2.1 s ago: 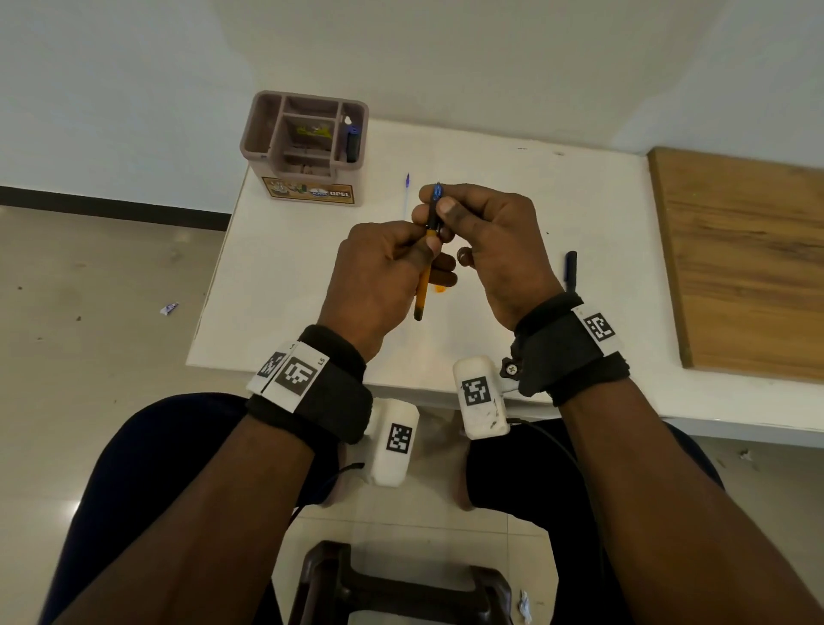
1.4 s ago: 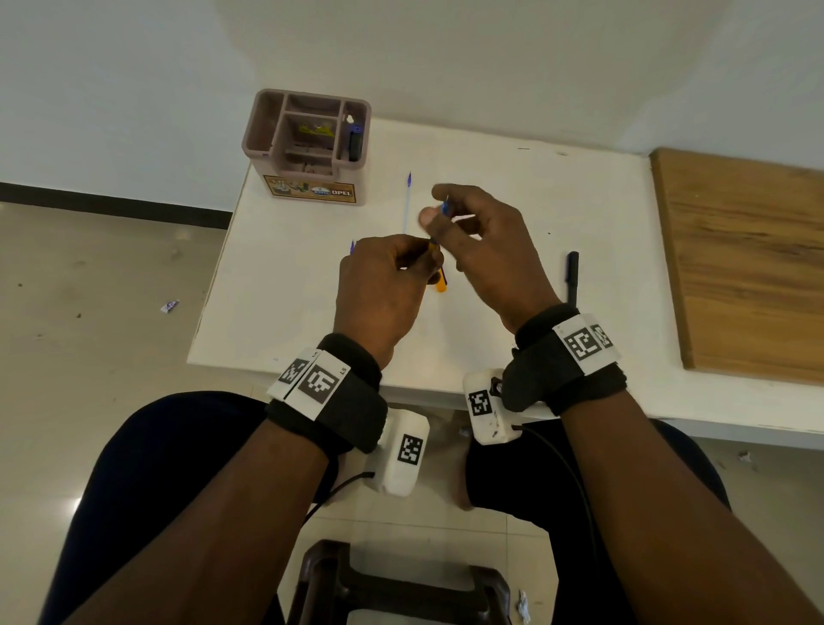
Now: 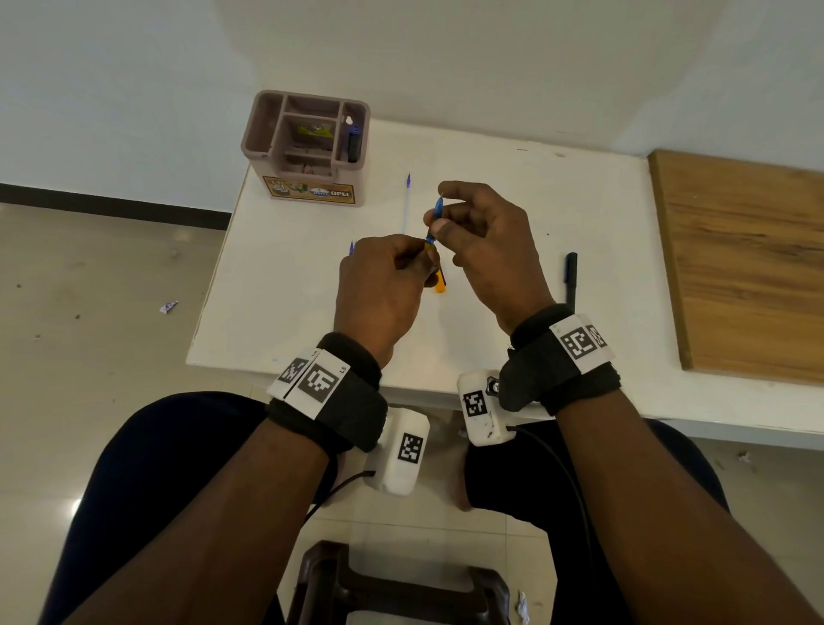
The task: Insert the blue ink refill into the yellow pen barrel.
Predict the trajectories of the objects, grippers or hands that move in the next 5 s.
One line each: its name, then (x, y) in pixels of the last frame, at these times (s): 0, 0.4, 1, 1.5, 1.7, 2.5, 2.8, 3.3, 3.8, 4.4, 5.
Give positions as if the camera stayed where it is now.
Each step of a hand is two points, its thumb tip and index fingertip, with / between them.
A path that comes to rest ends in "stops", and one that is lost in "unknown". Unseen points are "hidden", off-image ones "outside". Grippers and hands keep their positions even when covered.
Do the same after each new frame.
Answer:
yellow pen barrel: (427, 253) (429, 254) (431, 261) (434, 270) (430, 273) (415, 257) (409, 253) (409, 257) (355, 209) (346, 195) (335, 196)
black and blue pen tip section: (435, 219) (440, 218) (447, 207) (465, 183) (482, 175) (459, 271) (460, 281) stops
thin grey ink refill: hidden hidden hidden (447, 230) (450, 230) (428, 215) (423, 208) (432, 194) (427, 176) (416, 221) (413, 211)
left hand: (434, 246)/(436, 249) (434, 250)/(432, 240) (434, 253)/(437, 240) (432, 261)/(437, 251) (429, 268)/(437, 258) (419, 252)/(419, 237) (414, 246)/(413, 232) (417, 256)/(408, 244) (361, 211)/(358, 189) (352, 198)/(344, 189) (339, 198)/(336, 192)
right hand: (437, 221)/(441, 194) (453, 223)/(443, 193) (444, 212)/(451, 187) (465, 193)/(470, 172) (482, 180)/(491, 160) (454, 268)/(469, 255) (419, 213)/(424, 235) (436, 192)/(429, 198) (433, 171)/(424, 172) (418, 196)/(438, 192) (368, 269)/(380, 273)

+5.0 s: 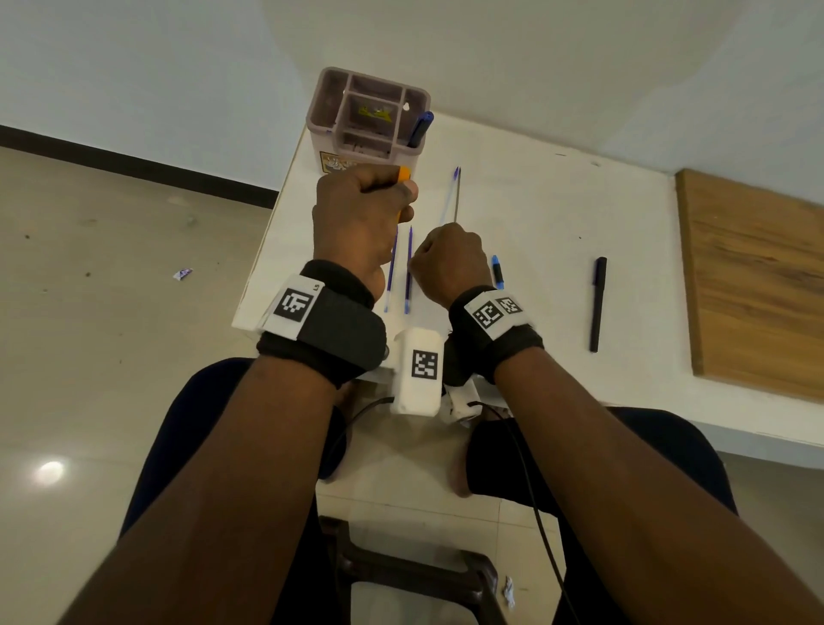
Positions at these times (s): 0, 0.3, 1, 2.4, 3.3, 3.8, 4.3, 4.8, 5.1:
yellow pen barrel: (403, 177) (410, 176) (447, 241) (476, 277) (466, 246) (456, 240) (456, 239) (467, 247) (473, 250)
black and blue pen tip section: (497, 272) (497, 272) (497, 272) (497, 272) (497, 272) (503, 253) (510, 234) (519, 209) (521, 189)
blue ink refill: (408, 271) (416, 270) (508, 239) (538, 217) (507, 224) (488, 217) (486, 215) (501, 225) (512, 229)
left hand: (408, 180)/(403, 174) (416, 182)/(410, 176) (458, 219)/(458, 209) (498, 249)/(492, 248) (472, 243)/(468, 237) (460, 239)/(456, 231) (459, 238)/(456, 231) (469, 242)/(465, 237) (478, 246)/(472, 242)
right hand: (411, 253)/(421, 257) (412, 252)/(428, 249) (490, 215)/(492, 246) (501, 229)/(501, 241) (517, 192)/(500, 216) (470, 249)/(477, 244) (490, 248)/(496, 246) (528, 174)/(531, 169) (539, 156)/(540, 150)

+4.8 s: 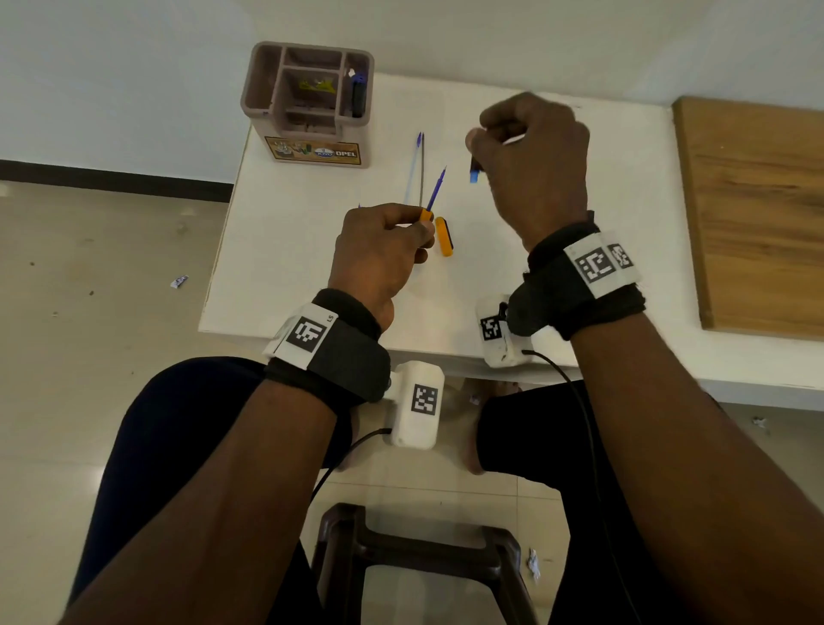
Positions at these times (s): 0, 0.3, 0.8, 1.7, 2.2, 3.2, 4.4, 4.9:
black and blue pen tip section: (475, 169) (473, 145) (453, 168) (434, 196) (441, 187) (438, 193) (441, 191) (440, 186)
right hand: (480, 127)/(485, 121) (486, 105)/(489, 98) (466, 133)/(469, 129) (436, 163)/(449, 164) (432, 167)/(444, 190) (446, 172)/(440, 175) (436, 168)/(446, 189) (453, 176)/(440, 176)

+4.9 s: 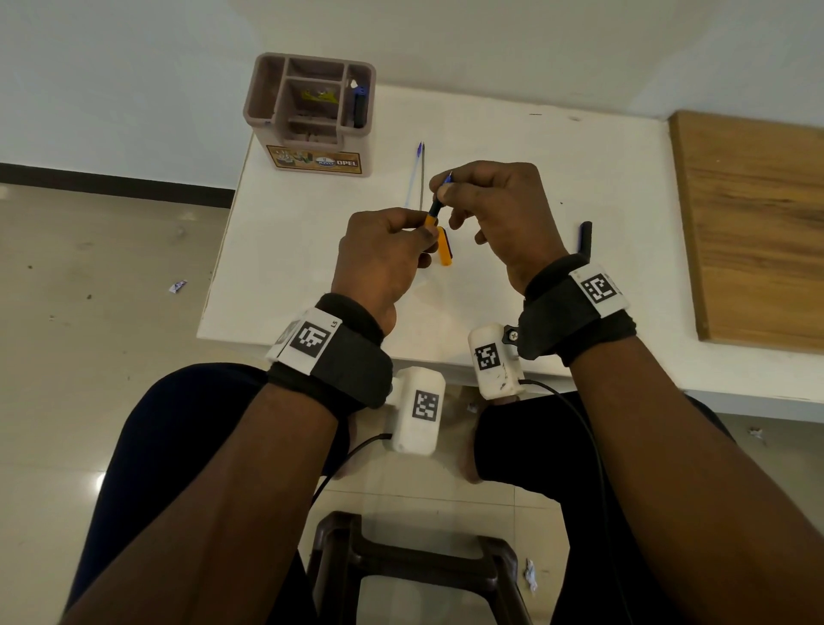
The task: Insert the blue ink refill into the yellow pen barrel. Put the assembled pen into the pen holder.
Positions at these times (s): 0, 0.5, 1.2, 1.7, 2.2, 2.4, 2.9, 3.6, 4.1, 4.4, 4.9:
yellow pen barrel: (430, 225) (427, 224) (411, 236) (419, 237) (436, 228) (432, 222) (428, 212) (358, 60) (366, 83) stops
yellow pen cap: (444, 246) (444, 246) (441, 236) (468, 165) (458, 183) (447, 189) (443, 176) outside (367, 60) stops
black and blue pen tip section: (440, 197) (439, 200) (422, 215) (431, 213) (444, 213) hidden hidden hidden hidden hidden hidden
black pen barrel: (585, 254) (585, 254) (585, 254) (585, 254) (585, 254) (585, 254) (585, 254) hidden hidden hidden (590, 282)
left hand: (429, 218)/(429, 215) (431, 220)/(425, 215) (412, 236)/(412, 233) (417, 231)/(418, 228) (438, 221)/(437, 220) (431, 216)/(433, 215) (429, 207)/(433, 214) (352, 169)/(335, 154) (361, 175)/(343, 159) (403, 197)/(385, 178) (524, 233)/(509, 215)
right hand: (453, 187)/(440, 187) (437, 181)/(443, 198) (433, 240)/(444, 223) (482, 164)/(481, 138) (464, 182)/(465, 156) (452, 187)/(454, 163) (442, 182)/(450, 149) (384, 11)/outside (384, 51)/(369, 23) (460, 102)/(451, 83) (584, 257)/(600, 251)

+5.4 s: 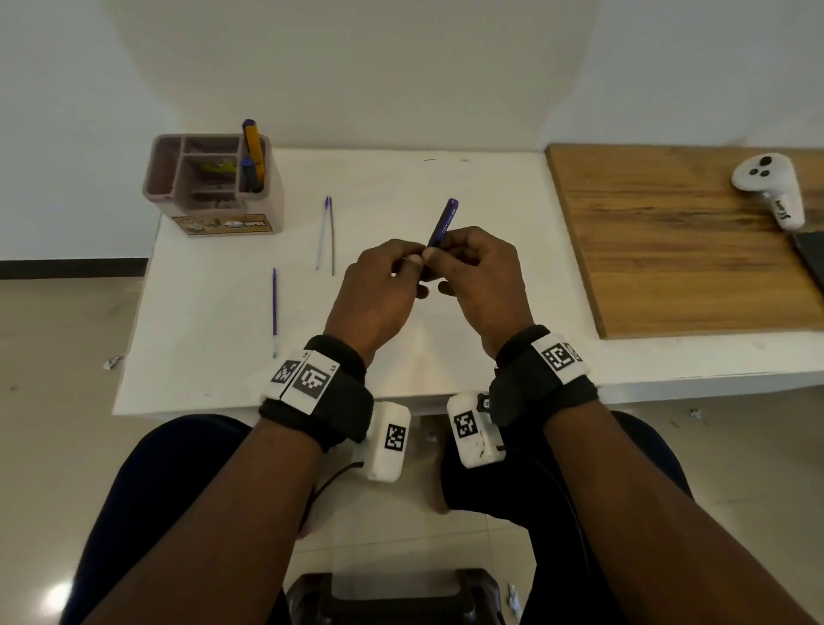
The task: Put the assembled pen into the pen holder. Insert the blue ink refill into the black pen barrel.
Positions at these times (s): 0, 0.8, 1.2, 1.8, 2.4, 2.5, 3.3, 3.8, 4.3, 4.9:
black pen barrel: (427, 258) (341, 304) (343, 313) (326, 285) (320, 281) (320, 290) (327, 291) (333, 290) (332, 277) (333, 276)
black pen cap: (444, 220) (350, 238) (357, 226) (376, 250) (369, 259) (368, 262) (355, 280) stops
black and blue pen tip section: hidden hidden (359, 261) (337, 252) (335, 253) (337, 243) (345, 244) stops
left hand: (411, 256)/(422, 249) (354, 267)/(360, 277) (358, 297)/(365, 304) (339, 278)/(339, 269) (336, 271)/(332, 266) (337, 263)/(336, 266) (341, 262)/(342, 273) stops
right hand: (431, 253)/(431, 248) (351, 235)/(361, 255) (375, 209)/(375, 233) (367, 252)/(388, 260) (340, 234)/(347, 257) (327, 240)/(342, 260) (334, 229)/(352, 246) (342, 234)/(351, 239) (346, 236)/(354, 221) (343, 233)/(349, 223)

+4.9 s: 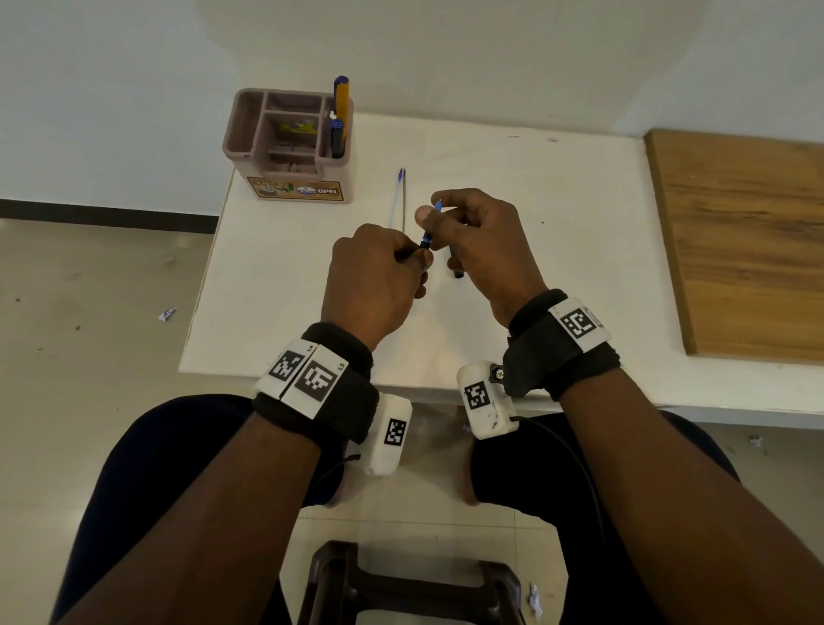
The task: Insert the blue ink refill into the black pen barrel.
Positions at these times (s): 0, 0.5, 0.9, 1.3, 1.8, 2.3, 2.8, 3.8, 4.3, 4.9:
black pen barrel: (421, 258) (420, 257) (420, 257) (420, 257) (424, 255) (429, 259) (415, 266) (405, 272) (321, 225) (306, 218)
black and blue pen tip section: (433, 222) (430, 224) (430, 225) (430, 224) (438, 213) (467, 192) (476, 259) hidden hidden (469, 271)
white refill with blue tip: hidden hidden hidden hidden hidden (441, 235) (426, 238) (430, 198) (406, 189) (388, 213)
left hand: (425, 245)/(423, 253) (423, 245)/(421, 254) (424, 247)/(422, 257) (423, 247)/(421, 257) (431, 253)/(425, 242) (426, 262)/(429, 247) (415, 265)/(419, 249) (414, 274)/(407, 267) (323, 226)/(321, 213) (308, 218)/(307, 204)
right hand: (428, 210)/(433, 200) (429, 216)/(436, 199) (434, 221)/(437, 199) (434, 223)/(433, 202) (443, 210)/(440, 193) (474, 187)/(477, 175) (475, 267)/(488, 259) (447, 183)/(440, 191) (425, 207)/(417, 195) (330, 274)/(354, 270)

